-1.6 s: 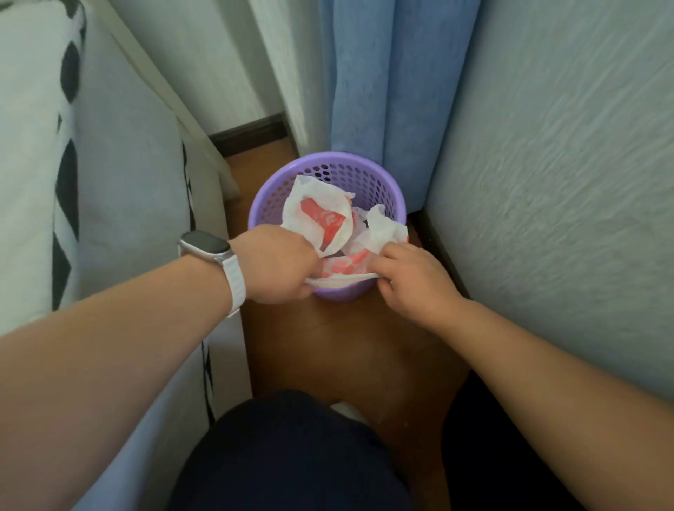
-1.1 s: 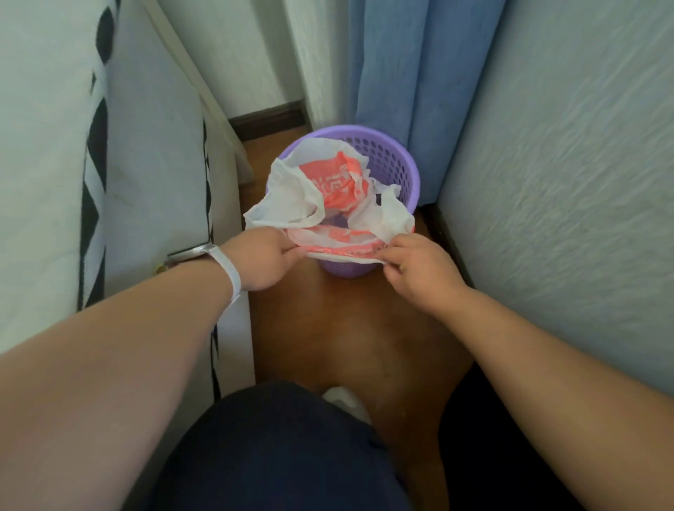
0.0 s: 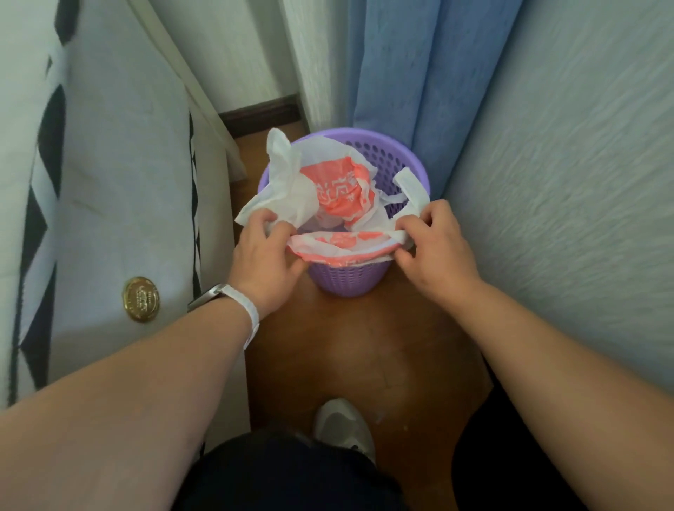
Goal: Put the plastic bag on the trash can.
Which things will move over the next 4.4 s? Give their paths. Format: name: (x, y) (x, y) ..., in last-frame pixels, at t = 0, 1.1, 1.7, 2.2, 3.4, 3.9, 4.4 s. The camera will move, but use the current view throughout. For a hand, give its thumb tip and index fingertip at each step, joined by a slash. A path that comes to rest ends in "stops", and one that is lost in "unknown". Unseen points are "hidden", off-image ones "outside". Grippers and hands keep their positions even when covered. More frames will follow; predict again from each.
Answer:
white plastic bag with red print: (337, 205) (354, 235) (364, 234) (371, 245) (370, 251) (373, 263) (372, 262)
purple perforated trash can: (350, 205) (370, 214) (380, 217) (380, 230) (374, 244) (376, 259) (375, 257)
left hand: (308, 254)/(295, 236) (308, 231)/(289, 199) (300, 234)/(291, 210) (288, 242)/(283, 212) (280, 235)/(277, 213) (302, 230)/(290, 224) (289, 213)/(270, 204)
right hand: (396, 250)/(401, 230) (416, 242)/(421, 220) (464, 216)/(472, 228) (476, 216)/(473, 210) (442, 220)/(451, 200) (445, 229)/(446, 220) (434, 221)/(446, 202)

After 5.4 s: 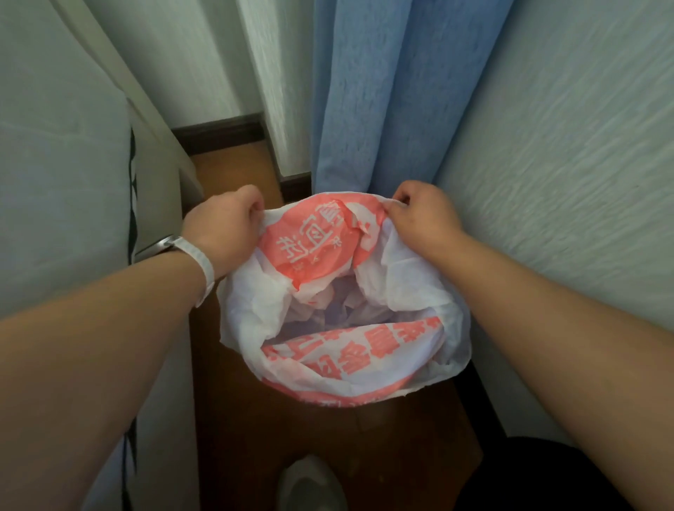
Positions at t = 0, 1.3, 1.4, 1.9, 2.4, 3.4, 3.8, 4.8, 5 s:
white plastic bag with red print: (343, 299) (346, 309) (350, 315) (354, 327) (346, 326) (340, 300) (347, 298) (347, 275) (336, 267)
purple perforated trash can: (343, 299) (346, 309) (346, 313) (346, 320) (342, 321) (340, 300) (347, 302) (356, 385) (357, 404)
left hand: (258, 202)/(261, 210) (293, 216)/(288, 203) (314, 243)/(306, 227) (295, 271)/(279, 223) (272, 252)/(271, 248) (261, 258)/(253, 241) (340, 287)/(336, 269) (329, 297)/(319, 289) (323, 273)/(301, 285)
right hand: (386, 200)/(394, 211) (362, 224)/(373, 210) (352, 233)/(353, 208) (309, 262)/(300, 212) (309, 235)/(313, 216) (423, 276)/(416, 257) (405, 285)/(413, 246) (362, 289)/(368, 285) (356, 262)/(353, 254)

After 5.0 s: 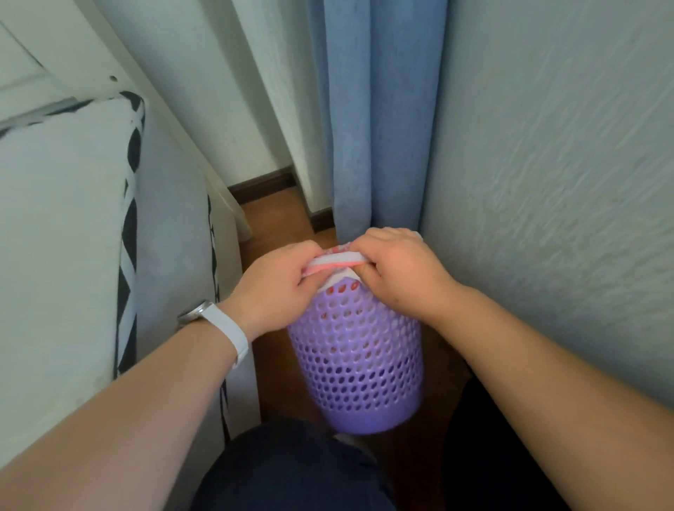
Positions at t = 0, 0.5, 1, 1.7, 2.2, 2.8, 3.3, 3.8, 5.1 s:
white plastic bag with red print: (339, 263) (336, 243) (339, 251) (360, 224) (361, 233) (362, 228) (359, 250) (353, 244) (357, 233)
purple perforated trash can: (358, 346) (341, 343) (347, 351) (361, 338) (351, 338) (358, 340) (349, 341) (358, 335) (352, 334)
left hand: (331, 267)/(319, 275) (320, 245)/(317, 249) (340, 260)/(349, 242) (314, 227)/(311, 246) (336, 236)/(336, 232) (317, 226)/(318, 233) (335, 234)/(334, 242) (318, 226)/(327, 229) (339, 235)/(349, 206)
right hand: (350, 259)/(351, 256) (340, 244)/(346, 243) (351, 246)/(365, 249) (366, 222)/(392, 223) (356, 230)/(385, 241) (373, 215)/(387, 223) (356, 233)/(362, 233) (373, 219)/(396, 229) (367, 224)/(390, 233)

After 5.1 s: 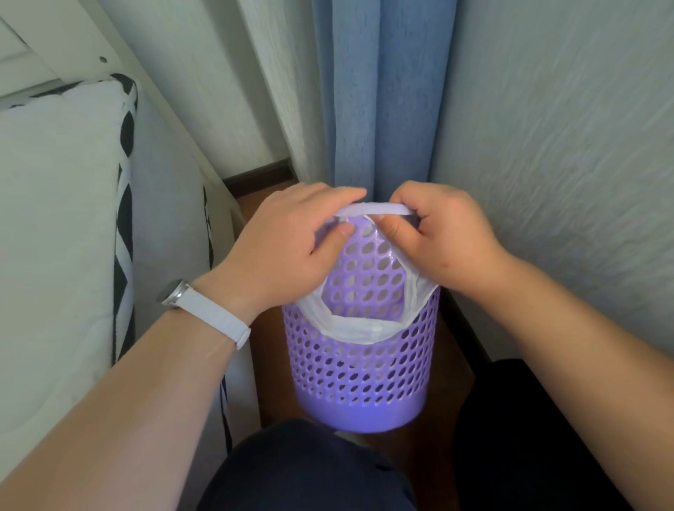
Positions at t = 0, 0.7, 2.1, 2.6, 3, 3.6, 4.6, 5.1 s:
white plastic bag with red print: (366, 219) (355, 228) (344, 213) (353, 205) (347, 210) (356, 204) (361, 210) (360, 216)
purple perforated trash can: (361, 325) (357, 326) (344, 317) (349, 319) (345, 310) (356, 315) (358, 318) (352, 309)
left hand: (348, 220)/(358, 190) (326, 219)/(337, 201) (311, 205)/(318, 218) (345, 212)/(344, 189) (320, 200)/(325, 207) (343, 211)/(345, 185) (337, 205)/(343, 179) (321, 204)/(335, 203)
right hand: (377, 210)/(400, 220) (377, 209)/(404, 223) (352, 220)/(365, 210) (367, 201)/(392, 215) (361, 215)/(370, 205) (379, 197)/(401, 210) (379, 198)/(407, 215) (367, 218)/(379, 207)

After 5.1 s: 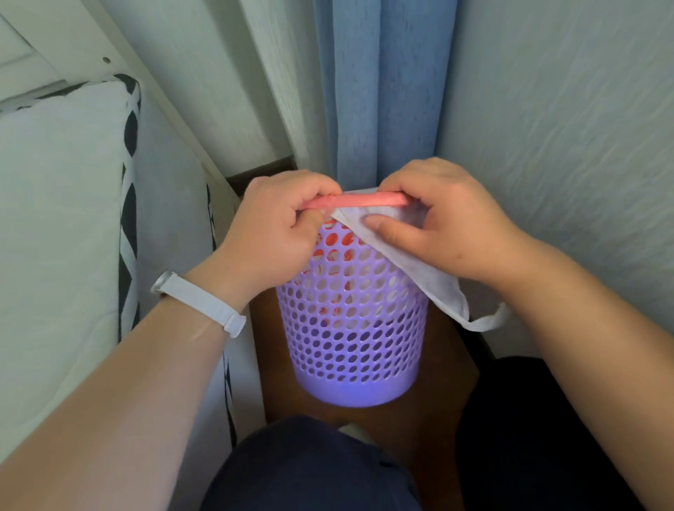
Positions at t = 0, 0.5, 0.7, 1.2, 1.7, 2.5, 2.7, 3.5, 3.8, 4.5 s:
white plastic bag with red print: (360, 213) (366, 215) (375, 222) (373, 230) (370, 237) (358, 228) (356, 235) (348, 231) (356, 235) (347, 213)
purple perforated trash can: (353, 306) (352, 312) (349, 323) (357, 304) (365, 325) (364, 319) (355, 316) (366, 322) (355, 324) (348, 314)
left hand: (322, 201)/(335, 199) (325, 201)/(338, 161) (358, 204)/(364, 182) (308, 196)/(318, 198) (363, 205)/(368, 193) (327, 201)/(334, 197) (353, 204)/(349, 187) (315, 196)/(319, 204) (348, 208)/(356, 192) (330, 199)/(343, 182)
right hand: (367, 214)/(379, 203) (383, 199)/(418, 214) (373, 202)/(407, 219) (387, 196)/(391, 184) (371, 207)/(394, 209) (385, 196)/(416, 209) (374, 201)/(406, 215) (386, 197)/(424, 213) (369, 207)/(423, 222) (376, 202)/(402, 218)

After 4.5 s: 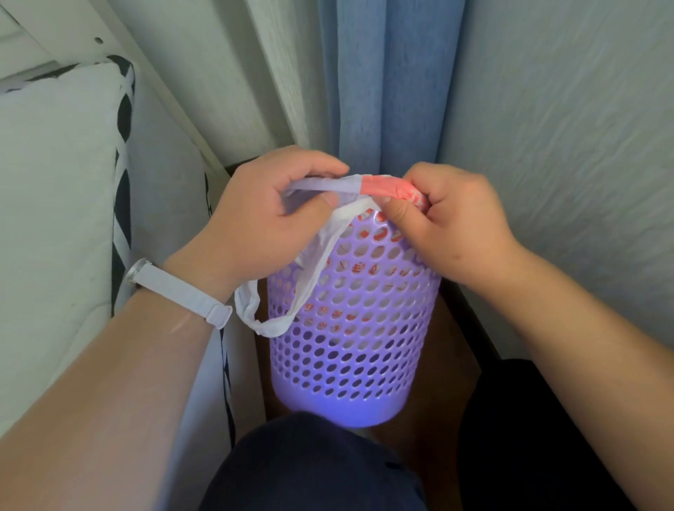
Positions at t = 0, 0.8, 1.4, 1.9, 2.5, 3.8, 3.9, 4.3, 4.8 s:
white plastic bag with red print: (350, 202) (354, 197) (363, 210) (371, 206) (364, 203) (370, 213) (370, 215) (381, 234) (384, 226)
purple perforated trash can: (350, 308) (356, 314) (354, 309) (364, 312) (369, 305) (359, 314) (355, 311) (351, 325) (367, 310)
left hand: (332, 187)/(346, 169) (321, 191)/(334, 196) (347, 201)/(334, 213) (345, 195)/(343, 194) (319, 188)/(325, 203) (321, 201)/(334, 207) (323, 206)/(342, 199) (369, 209)/(363, 209) (338, 197)/(346, 201)
right hand: (381, 191)/(408, 208) (388, 193)/(410, 208) (381, 206)/(383, 203) (397, 193)/(411, 204) (401, 194)/(416, 195) (390, 206)/(410, 213) (389, 206)/(409, 214) (386, 214)/(398, 215) (395, 200)/(404, 195)

